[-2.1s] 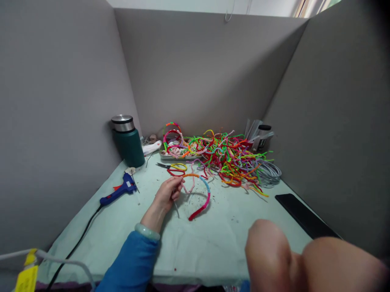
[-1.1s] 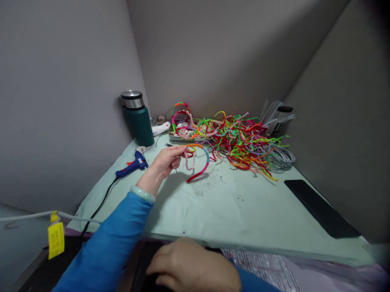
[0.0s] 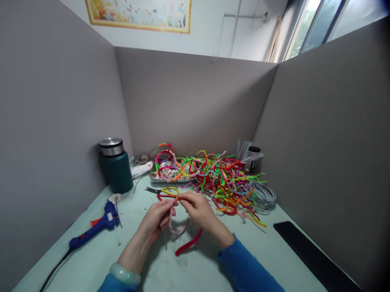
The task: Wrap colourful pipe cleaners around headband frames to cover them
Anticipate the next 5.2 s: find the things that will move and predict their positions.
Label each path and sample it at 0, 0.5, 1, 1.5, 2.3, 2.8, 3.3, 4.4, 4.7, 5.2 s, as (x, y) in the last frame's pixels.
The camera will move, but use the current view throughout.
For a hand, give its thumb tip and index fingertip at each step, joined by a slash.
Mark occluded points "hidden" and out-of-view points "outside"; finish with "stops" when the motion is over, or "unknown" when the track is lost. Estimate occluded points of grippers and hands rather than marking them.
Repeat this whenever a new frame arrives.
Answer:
multicolour partly wrapped headband: (195, 239) (203, 236) (203, 234) (204, 233) (201, 239) (202, 237) (203, 234) (199, 228) (200, 236) (201, 237)
pale pink pipe cleaner: (175, 230) (175, 232) (176, 227) (178, 228) (189, 219) (182, 188) (184, 189) (172, 238) (171, 237) (175, 233)
left hand: (175, 200)/(176, 209) (179, 202)/(179, 214) (180, 202)/(179, 205) (181, 209)/(181, 208) (177, 207)/(176, 217) (178, 202)/(174, 210) (180, 207)/(181, 208) (180, 207)/(176, 217) (180, 206)/(178, 221) (176, 208)/(180, 219)
right hand: (182, 200)/(176, 199) (182, 204)/(179, 203) (182, 206)/(184, 210) (183, 205)/(184, 208) (174, 212)/(179, 215) (179, 206)/(180, 212) (181, 206)/(183, 208) (192, 192)/(186, 198) (179, 211)/(176, 211) (180, 208)/(176, 210)

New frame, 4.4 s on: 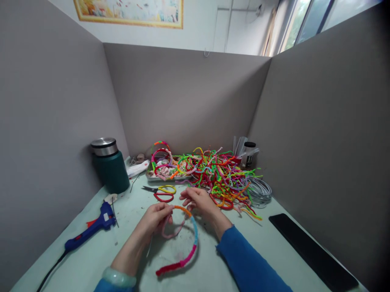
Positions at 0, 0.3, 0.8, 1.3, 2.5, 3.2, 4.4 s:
multicolour partly wrapped headband: (194, 225) (195, 232) (197, 233) stops
pale pink pipe cleaner: (168, 235) (167, 235) (171, 231) (177, 228) (163, 186) (161, 185) (167, 226)
left hand: (175, 205)/(171, 215) (175, 203)/(174, 218) (172, 206)/(176, 216) (177, 209)/(175, 209) (174, 206)/(175, 203) (173, 205)/(176, 205) (175, 210)/(174, 209)
right hand: (187, 189)/(182, 196) (175, 209)/(172, 209) (176, 206)/(172, 207) (176, 205)/(172, 204) (177, 204)/(176, 206) (175, 206)/(175, 207) (174, 207)/(171, 207)

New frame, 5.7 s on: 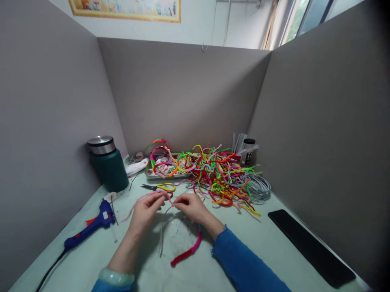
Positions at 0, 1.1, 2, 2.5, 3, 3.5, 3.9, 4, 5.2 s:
pale pink pipe cleaner: (140, 200) (139, 210) (169, 222) (126, 233) (132, 233) (165, 219) (161, 225) (140, 208) (135, 213)
left hand: (165, 197)/(167, 196) (172, 205)/(172, 201) (174, 206)/(175, 208) (172, 209)/(172, 207) (171, 208)/(172, 210) (172, 206)/(171, 216) (169, 200)/(170, 212) (166, 197)/(169, 210) (171, 206)/(174, 206)

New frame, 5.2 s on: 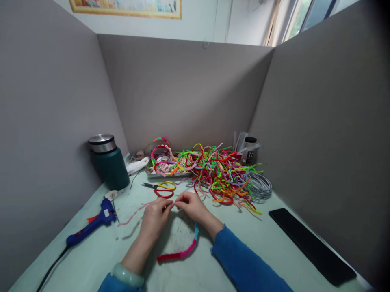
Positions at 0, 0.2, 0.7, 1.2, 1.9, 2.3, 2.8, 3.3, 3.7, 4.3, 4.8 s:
pale pink pipe cleaner: (136, 212) (136, 215) (137, 210) (136, 213) (169, 217) (169, 219) (172, 219) (174, 216) (161, 229) (140, 215) (141, 221)
left hand: (173, 204)/(175, 204) (173, 203)/(175, 206) (174, 204)/(175, 205) (176, 204)/(174, 213) (173, 198)/(173, 207) (175, 202)/(171, 215) (175, 205)/(175, 217) (176, 209)/(176, 210) (175, 202)/(173, 215) (170, 198)/(173, 208) (173, 207)/(178, 203)

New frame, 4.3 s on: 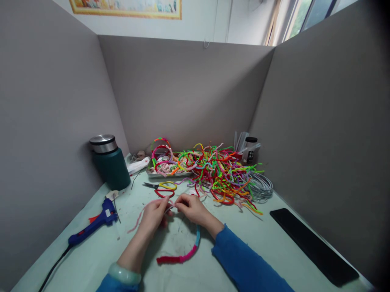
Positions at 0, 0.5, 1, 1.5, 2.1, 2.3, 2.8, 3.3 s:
pale pink pipe cleaner: (140, 215) (142, 221) (135, 228) (165, 227) (171, 224) (159, 233) (148, 203) (152, 198)
left hand: (171, 198)/(173, 208) (173, 207)/(178, 203) (174, 205)/(176, 207) (177, 207)/(176, 215) (177, 206)/(177, 210) (175, 200)/(175, 215) (173, 202)/(173, 213) (173, 203)/(175, 201)

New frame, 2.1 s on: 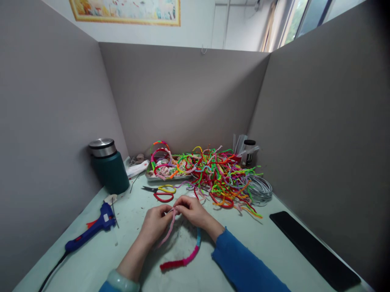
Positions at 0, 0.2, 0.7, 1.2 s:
pale pink pipe cleaner: (170, 229) (157, 238) (146, 208) (150, 202)
left hand: (176, 210)/(176, 214) (174, 204)/(174, 219) (172, 206)/(172, 217) (172, 207)/(174, 205)

